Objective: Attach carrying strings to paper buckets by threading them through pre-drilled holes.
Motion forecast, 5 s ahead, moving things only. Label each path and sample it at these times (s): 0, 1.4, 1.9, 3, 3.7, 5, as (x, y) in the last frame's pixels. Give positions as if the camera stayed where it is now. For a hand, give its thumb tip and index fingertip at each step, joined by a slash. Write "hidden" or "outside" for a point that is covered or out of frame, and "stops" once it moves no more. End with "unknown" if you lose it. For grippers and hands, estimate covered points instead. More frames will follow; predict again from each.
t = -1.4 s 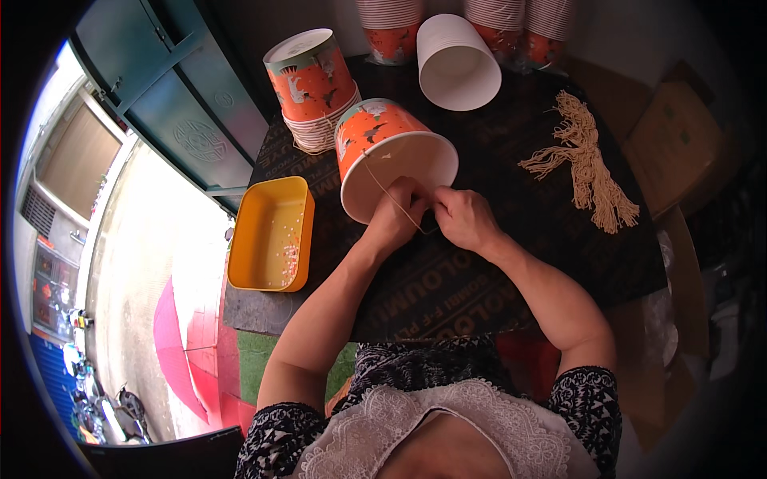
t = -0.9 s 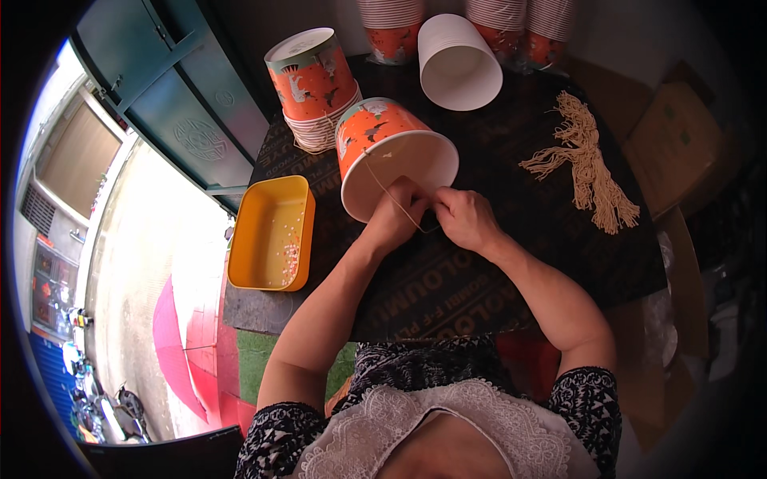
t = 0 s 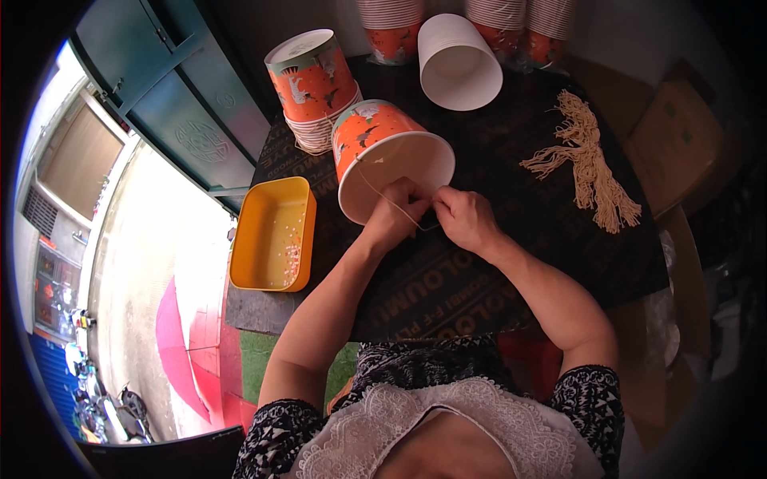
left hand: (431, 202)/(426, 202) (423, 206)/(423, 206) (425, 206)/(426, 206) (423, 201)/(421, 205) (427, 207)/(424, 204) (418, 221)/(417, 216)
right hand: (437, 201)/(439, 204) (437, 201)/(439, 201) (439, 200)/(439, 200) (445, 201)/(438, 201) (441, 191)/(449, 198) (445, 209)/(452, 216)

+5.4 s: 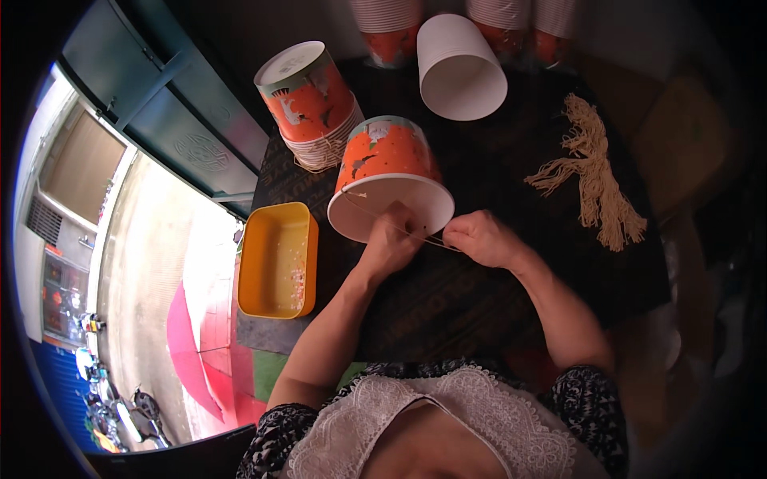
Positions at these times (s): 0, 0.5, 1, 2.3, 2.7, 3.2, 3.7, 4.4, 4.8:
orange Halloween paper bucket: (389, 180) (389, 177) (451, 101) (426, 133) (408, 116) (404, 109) (380, 98) (395, 121) (400, 127)
beige carrying string: (405, 232) (411, 237) (483, 181) (471, 202) (472, 199) (472, 195) (455, 176) (485, 214) (464, 224)
left hand: (420, 229)/(415, 228) (419, 231)/(414, 228) (413, 231)/(425, 217) (308, 82)/(336, 84) (290, 88)/(325, 89) (281, 91)/(319, 95) (252, 103)/(295, 108) (259, 101)/(295, 92) (263, 95)/(298, 80)
right hand: (447, 235)/(448, 241) (441, 224)/(449, 232) (495, 159)/(488, 172) (512, 114)/(507, 114) (501, 163)/(479, 139) (460, 169)/(459, 172) (468, 156)/(493, 162) (500, 103)/(497, 89) (502, 108)/(503, 119)

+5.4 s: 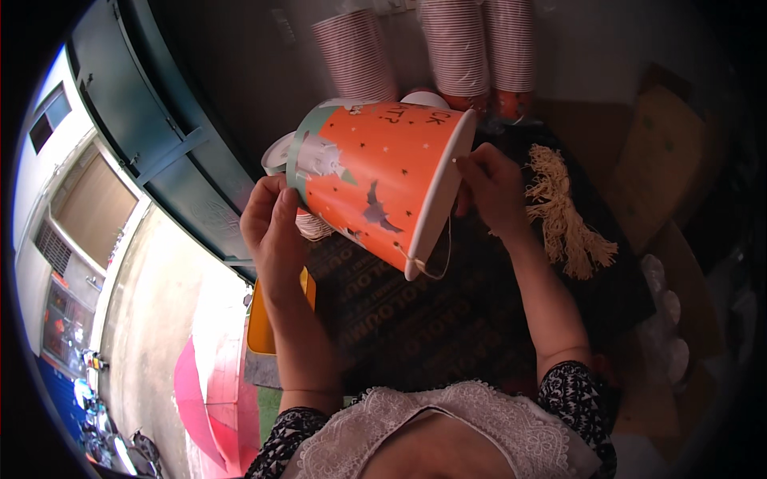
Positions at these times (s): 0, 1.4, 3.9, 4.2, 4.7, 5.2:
orange Halloween paper bucket: (381, 180) (234, 174) (305, 168) (306, 170) (300, 169) (300, 169)
beige carrying string: (446, 266) (271, 200) (318, 217) (318, 217) hidden hidden
left hand: (282, 189)/(293, 187) (200, 170)/(201, 172) (283, 156)/(283, 152) (287, 162)/(285, 159) (326, 153)/(320, 151) (408, 165)/(394, 167)
right hand: (459, 160)/(460, 172) (467, 175)/(455, 186) unknown

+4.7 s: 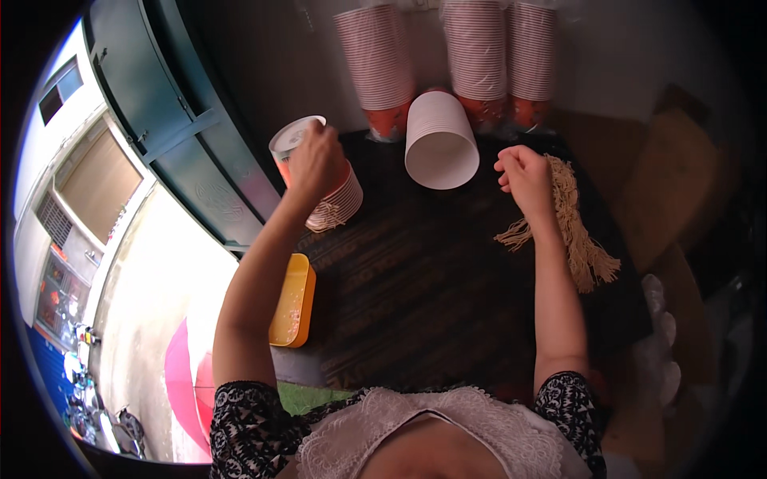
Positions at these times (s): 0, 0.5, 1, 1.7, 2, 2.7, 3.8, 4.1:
orange Halloween paper bucket: hidden (444, 161) (441, 161) (446, 173) (438, 182) (416, 217) (428, 228) (429, 230)
left hand: (337, 145)/(331, 142) (419, 164)/(405, 165) (407, 162)/(402, 165) (408, 171)/(405, 157) (388, 163)/(392, 153) (364, 178)/(373, 174) (428, 251)/(428, 240) (433, 254)/(432, 245)
right hand: (503, 154)/(498, 158) (481, 158)/(488, 151) (474, 151)/(482, 150) (485, 164)/(483, 149) (490, 156)/(485, 151) (432, 242)/(440, 237) (454, 255)/(450, 239) (451, 258)/(447, 241)

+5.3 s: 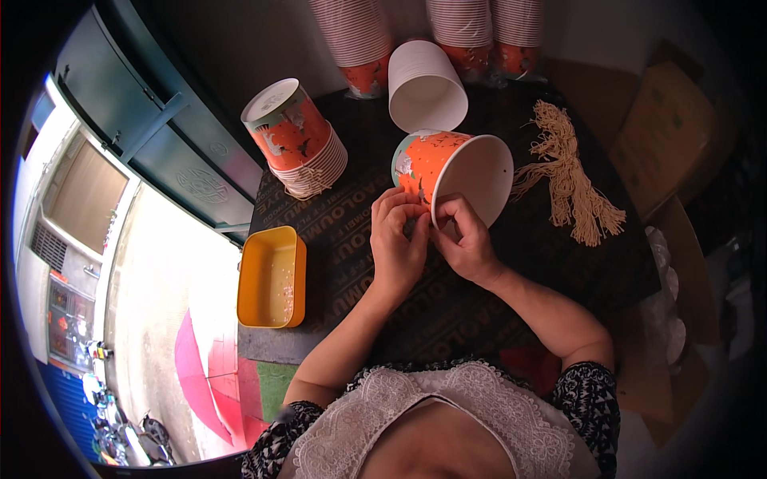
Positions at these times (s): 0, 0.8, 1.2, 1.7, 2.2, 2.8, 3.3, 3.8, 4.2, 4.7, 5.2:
orange Halloween paper bucket: (453, 178) (441, 174) (394, 201) (389, 213) (389, 213) (389, 213) (389, 213) (389, 213) (389, 213) (389, 213) (389, 221)
beige carrying string: hidden hidden hidden hidden hidden hidden (495, 252) (499, 260) (489, 277) (496, 269) (502, 269)
left hand: (424, 218)/(420, 213) (353, 229)/(348, 224) (252, 277)/(251, 276) (243, 282)/(243, 262) (244, 280)/(249, 264) (245, 288)/(250, 274) (270, 279)/(278, 266) (385, 274)/(391, 296) (397, 281)/(395, 303) (355, 266)/(352, 244) (389, 271)/(386, 268)
right hand: (432, 228)/(437, 216) (439, 229)/(442, 219) (417, 245)/(414, 238) (483, 217)/(485, 210) (538, 193)/(534, 194) (525, 188)/(528, 191) (433, 320)/(439, 317) (433, 294)/(436, 289) (417, 307)/(419, 302) (433, 294)/(436, 296) (451, 292)/(460, 301)

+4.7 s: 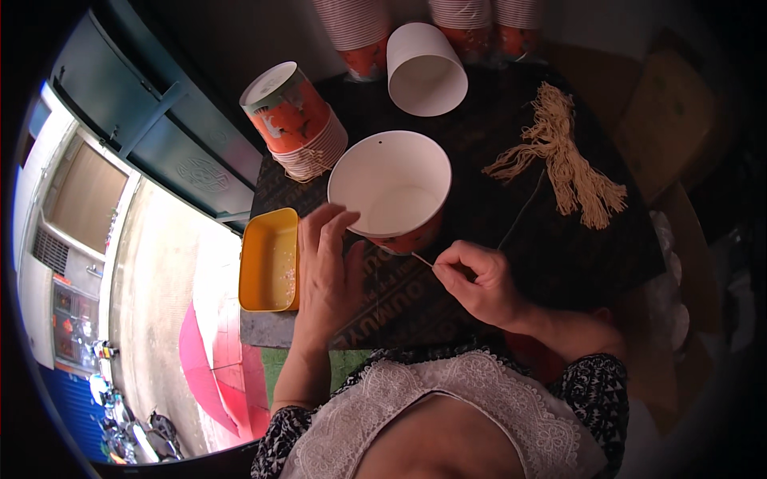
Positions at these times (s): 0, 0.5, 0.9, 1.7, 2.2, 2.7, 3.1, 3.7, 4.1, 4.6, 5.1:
orange Halloween paper bucket: (389, 190) (391, 197) (388, 207) (389, 207) (385, 207) (384, 206) (387, 175) (409, 154) (390, 175) (374, 183) (370, 179)
beige carrying string: (501, 244) (508, 244) (506, 244) (507, 238) (512, 235) (521, 221) (518, 223) (520, 213) stops
left hand: (357, 244)/(354, 220) (392, 248)/(389, 245) (386, 255)/(383, 246) (381, 246)/(385, 228) (415, 243)/(425, 229) (411, 246)/(407, 245) (415, 228)/(405, 230) (417, 206)/(420, 206) (419, 215)/(414, 222) (414, 205)/(415, 215) (415, 207)/(414, 200)
right hand: (438, 270)/(441, 273) (455, 268)/(465, 277) (454, 269)/(466, 277) (445, 256)/(455, 261) (439, 247)/(442, 248) (437, 243)/(440, 219) (423, 228)/(435, 225) (434, 206)/(434, 205) (435, 216)/(426, 215) (436, 213)/(424, 206) (429, 216)/(429, 216)

